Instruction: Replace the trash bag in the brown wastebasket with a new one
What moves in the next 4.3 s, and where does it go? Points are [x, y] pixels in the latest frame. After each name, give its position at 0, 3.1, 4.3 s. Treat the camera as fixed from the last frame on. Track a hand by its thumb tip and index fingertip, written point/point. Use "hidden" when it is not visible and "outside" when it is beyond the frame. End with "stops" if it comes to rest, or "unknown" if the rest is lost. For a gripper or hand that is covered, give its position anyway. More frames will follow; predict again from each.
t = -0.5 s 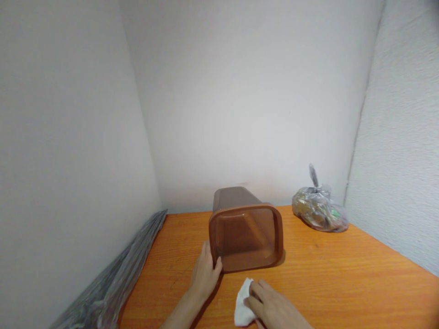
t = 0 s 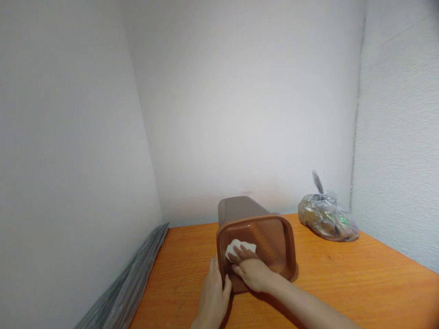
brown plastic wastebasket: [254, 243] [276, 250] [256, 246]
white paper wipe: [239, 249] [273, 264] [280, 276]
left hand: [227, 275]/[226, 255] [262, 241]/[268, 229] [232, 244]/[230, 227]
right hand: [234, 267]/[228, 257] [269, 280]/[261, 272] [275, 282]/[272, 279]

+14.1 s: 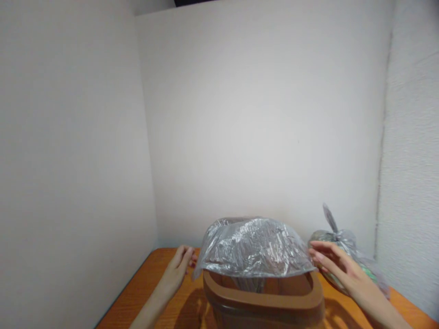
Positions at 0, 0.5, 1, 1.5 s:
empty translucent gray trash bag: [254, 249] [259, 257] [262, 288] [263, 295]
left hand: [196, 251]/[197, 258] [191, 279]/[200, 278] [192, 317]/[198, 308] [220, 240]/[223, 247]
right hand: [314, 258]/[309, 250] [345, 300]/[343, 293] [341, 325]/[332, 312] [305, 266]/[295, 265]

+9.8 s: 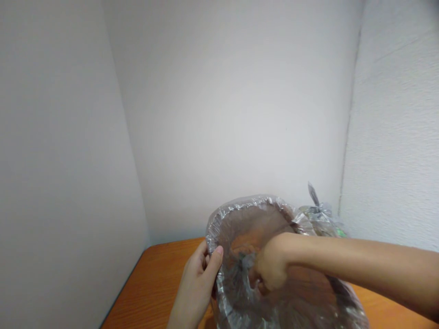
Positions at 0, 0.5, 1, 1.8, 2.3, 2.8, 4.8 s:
brown plastic wastebasket: [274, 270] [273, 268] [271, 272] [249, 255] stops
empty translucent gray trash bag: [264, 256] [266, 258] [268, 265] [249, 236] [250, 237] [249, 233] [248, 242]
left hand: [225, 245]/[227, 247] [226, 246]/[227, 243] [221, 241]/[222, 243] [210, 205]/[213, 216] [203, 247]/[214, 261] [203, 264]/[205, 262] [203, 224]/[211, 230]
right hand: [248, 300]/[258, 288] [265, 328]/outside [313, 272]/[283, 234] [300, 218]/[277, 217] [295, 243]/[282, 252] [299, 252]/[294, 248] [279, 220]/[271, 226]

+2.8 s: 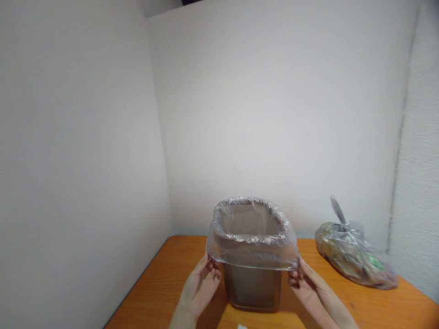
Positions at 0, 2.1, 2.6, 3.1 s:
left hand: [209, 256]/[211, 254] [214, 223]/[221, 230] unknown
right hand: [298, 264]/[296, 261] [287, 231]/[279, 236] unknown

